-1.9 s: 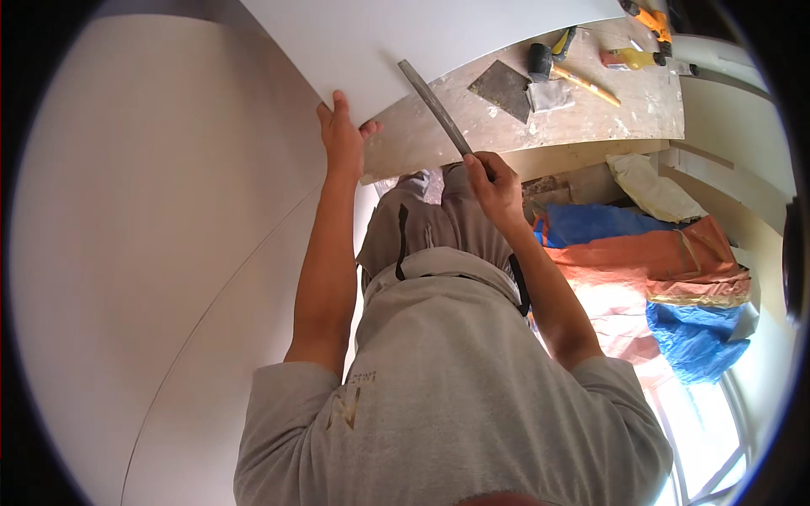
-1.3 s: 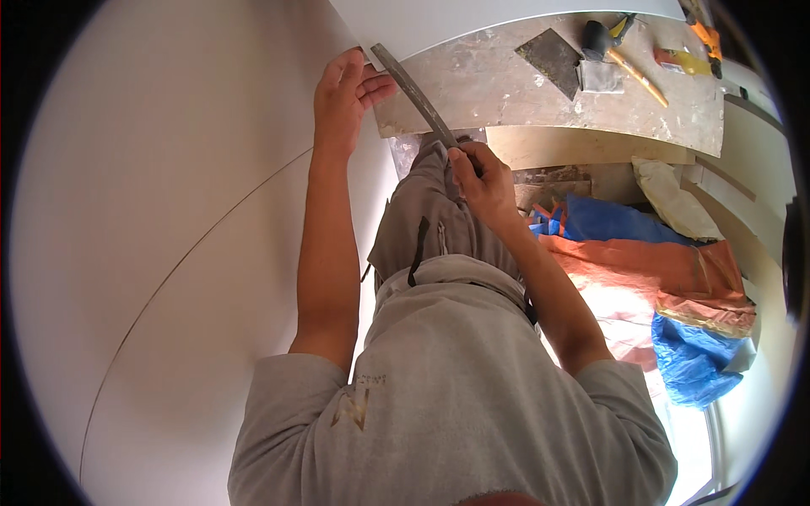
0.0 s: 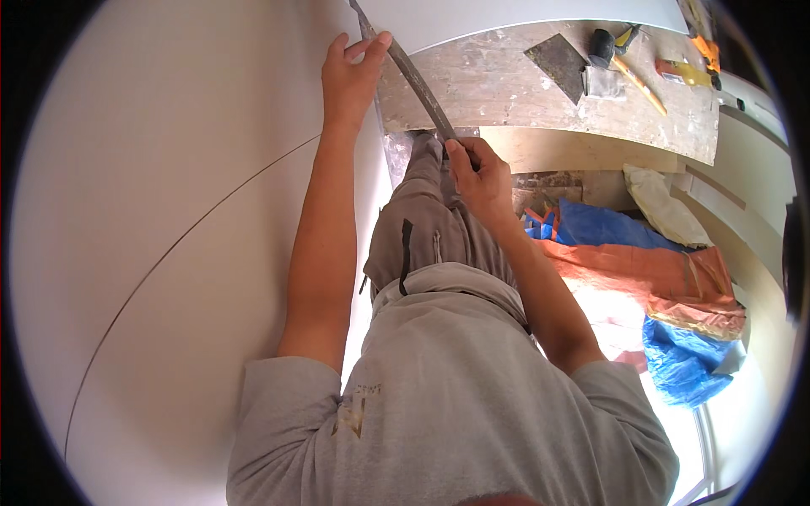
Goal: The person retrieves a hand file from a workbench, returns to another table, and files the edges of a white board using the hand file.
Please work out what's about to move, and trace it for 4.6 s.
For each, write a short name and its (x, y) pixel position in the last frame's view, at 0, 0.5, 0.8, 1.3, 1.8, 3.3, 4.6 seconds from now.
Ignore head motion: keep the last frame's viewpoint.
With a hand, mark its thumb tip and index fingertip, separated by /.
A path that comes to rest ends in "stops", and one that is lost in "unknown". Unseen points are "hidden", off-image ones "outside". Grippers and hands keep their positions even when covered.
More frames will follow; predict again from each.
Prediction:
metal hand file with black and yellow handle: (427, 97) (435, 61) (440, 89) (454, 73) (442, 23) (471, 10) (509, 90)
left hand: (389, 34)/(340, 36) outside (404, 20)/(335, 11) outside outside outside (488, 11)/outside
right hand: (450, 144)/(455, 149) (454, 96)/(459, 104) (460, 127)/(463, 134) (472, 110)/(476, 118) (461, 53)/(466, 63) (488, 40)/(490, 52) (525, 120)/(526, 129)

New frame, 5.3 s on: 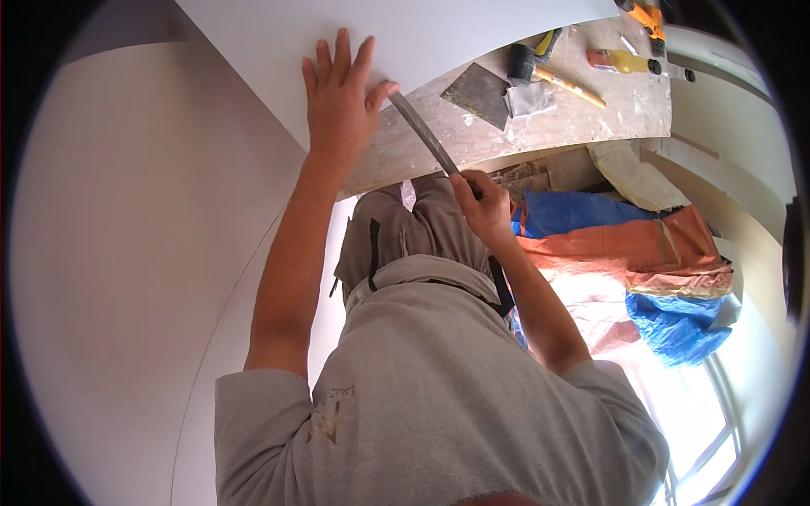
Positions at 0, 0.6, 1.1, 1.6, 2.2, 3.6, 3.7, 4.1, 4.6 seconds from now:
metal hand file with black and yellow handle: (437, 148) (440, 130) (435, 46) (461, 121) (554, 120) (519, 130) (509, 133) (386, 163) (370, 178)
large white board: (392, 25) (392, 25) (392, 25) (392, 25) (392, 25) (408, 15) (407, 15) outside outside
left hand: (398, 81)/(372, 37) (398, 59)/(374, 17) outside (424, 49)/(397, 11) (543, 35)/outside (304, 140)/(307, 134) (312, 139)/(315, 130) (312, 143)/(321, 131) (316, 132)/(323, 128)
right hand: (455, 176)/(459, 177) (460, 160)/(466, 161) (451, 76)/(458, 85) (476, 146)/(480, 151) (550, 145)/(540, 154) (529, 159)/(524, 168) (521, 163)/(515, 168) (415, 188)/(416, 188) (401, 202)/(405, 202)

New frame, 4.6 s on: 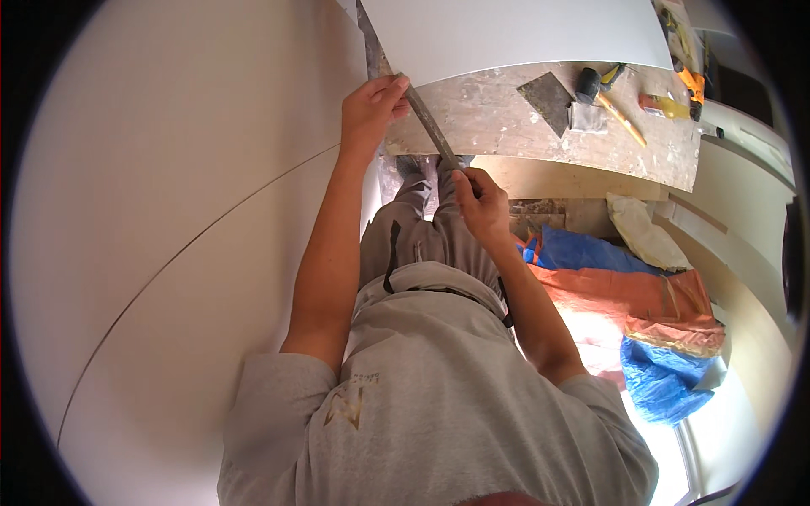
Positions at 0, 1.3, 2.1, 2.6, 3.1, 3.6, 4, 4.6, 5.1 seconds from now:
metal hand file with black and yellow handle: (437, 135) (460, 87) (523, 71) (613, 166) (617, 124) (644, 132) stops
large white board: (506, 28) (506, 28) (506, 28) (506, 28) (506, 28) outside outside hidden hidden
left hand: (402, 74)/(403, 79) (418, 39)/(395, 52) (454, 46)/(415, 4) (524, 81)/(538, 38) (588, 114)/(595, 105) (326, 23)/(307, 38) outside/(324, 5) outside outside
right hand: (456, 171)/(457, 175) (475, 117)/(475, 127) (527, 102)/(520, 116) (599, 193)/(602, 197) (612, 146)/(617, 149) (656, 11)/(663, 14) outside unknown

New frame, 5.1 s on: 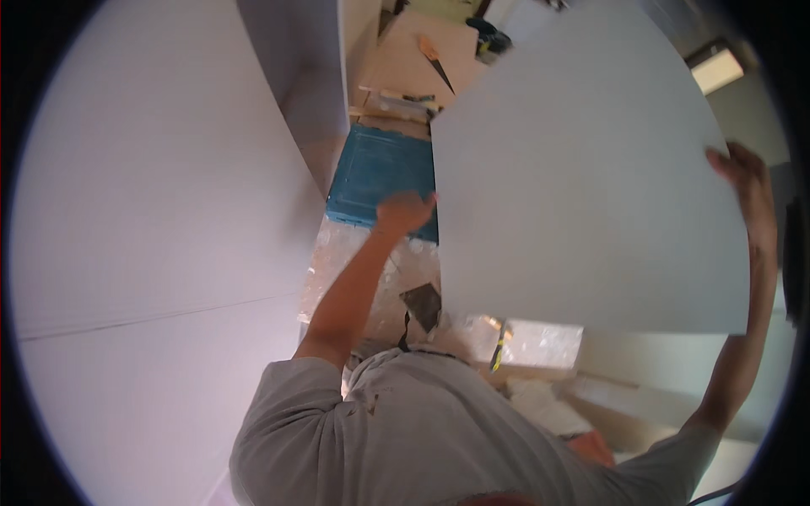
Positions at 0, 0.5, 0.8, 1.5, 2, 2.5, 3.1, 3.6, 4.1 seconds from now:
metal hand file with black and yellow handle: (501, 333) (501, 333) (501, 333) (501, 333) (501, 333) (501, 333) (511, 333) (475, 368) (422, 371)
large white board: (589, 190) (504, 136) (299, 149) (362, 191) (422, 209) (423, 225) (417, 233) (415, 222) (415, 224)
left hand: (439, 192)/(414, 210) outside outside (233, 141)/(214, 145) (317, 175)/(302, 187) (316, 177)/(304, 180) (320, 188)/(312, 195) (306, 258)/(302, 265) (309, 263)/(313, 258)
right hand: (713, 152)/(710, 149) (723, 137)/(658, 102) (457, 237)/(453, 256) (515, 239)/(499, 258) (552, 231)/(544, 252) (544, 243)/(541, 259) (501, 348)/(508, 352) (459, 382)/(455, 390) (411, 395)/(412, 402)

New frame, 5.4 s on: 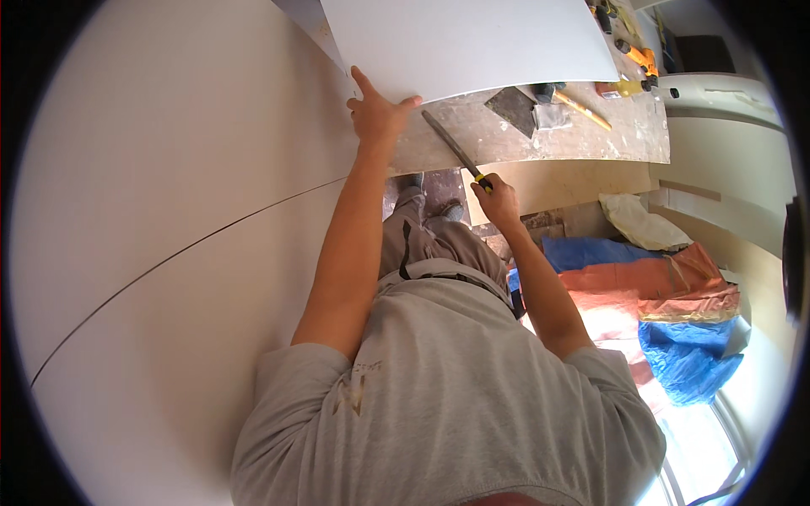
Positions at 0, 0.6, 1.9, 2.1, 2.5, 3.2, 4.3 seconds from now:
metal hand file with black and yellow handle: (461, 154) (480, 156) (402, 159) (397, 125) (394, 146) (393, 140) (399, 113)
large white board: (462, 35) (460, 43) (459, 66) stops
left hand: (422, 99)/(347, 70) (385, 105)/(342, 65) (359, 104)/(365, 103) (354, 73)/(352, 72) (347, 87)/(331, 91) (349, 80)/(327, 80) (359, 60)/(316, 34)
right hand: (473, 181)/(484, 179) (495, 177)/(504, 182) (422, 190)/(424, 196) (414, 153)/(418, 157) (412, 177)/(418, 180) (411, 170)/(417, 174) (412, 143)/(417, 148)

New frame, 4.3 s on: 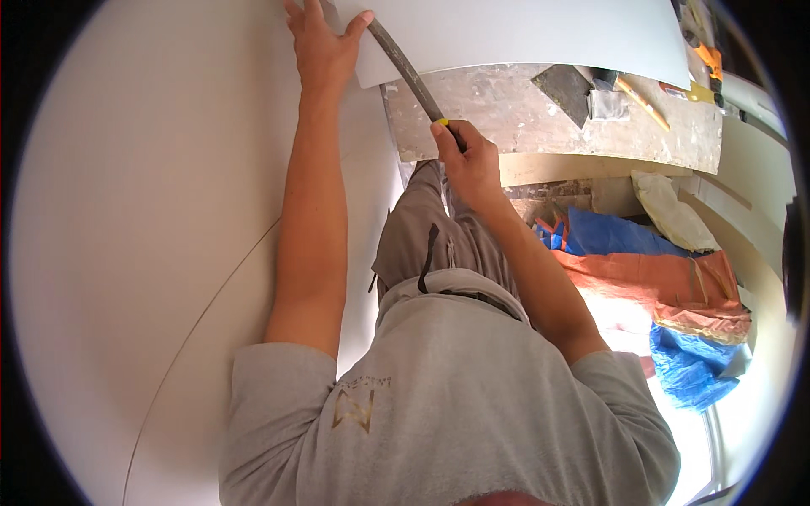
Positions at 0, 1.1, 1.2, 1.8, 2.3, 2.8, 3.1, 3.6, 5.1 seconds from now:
metal hand file with black and yellow handle: (420, 89) (462, 150) (462, 152) (472, 115) (476, 90) (449, 128) (474, 73) (488, 102) (568, 145)
left hand: (365, 17)/outside (421, 78)/(404, 55) (420, 77)/(411, 64) (432, 38)/(427, 28) (445, 8)/outside (425, 54)/(408, 47) outside (461, 20)/(448, 8) (436, 112)/(445, 84)
right hand: (436, 127)/(442, 130) (482, 194)/(485, 193) (480, 194)/(484, 193) (490, 158)/(495, 155) (485, 132)/(488, 133) (466, 174)/(470, 169) (483, 112)/(484, 117) (500, 141)/(503, 141) (566, 182)/(554, 187)

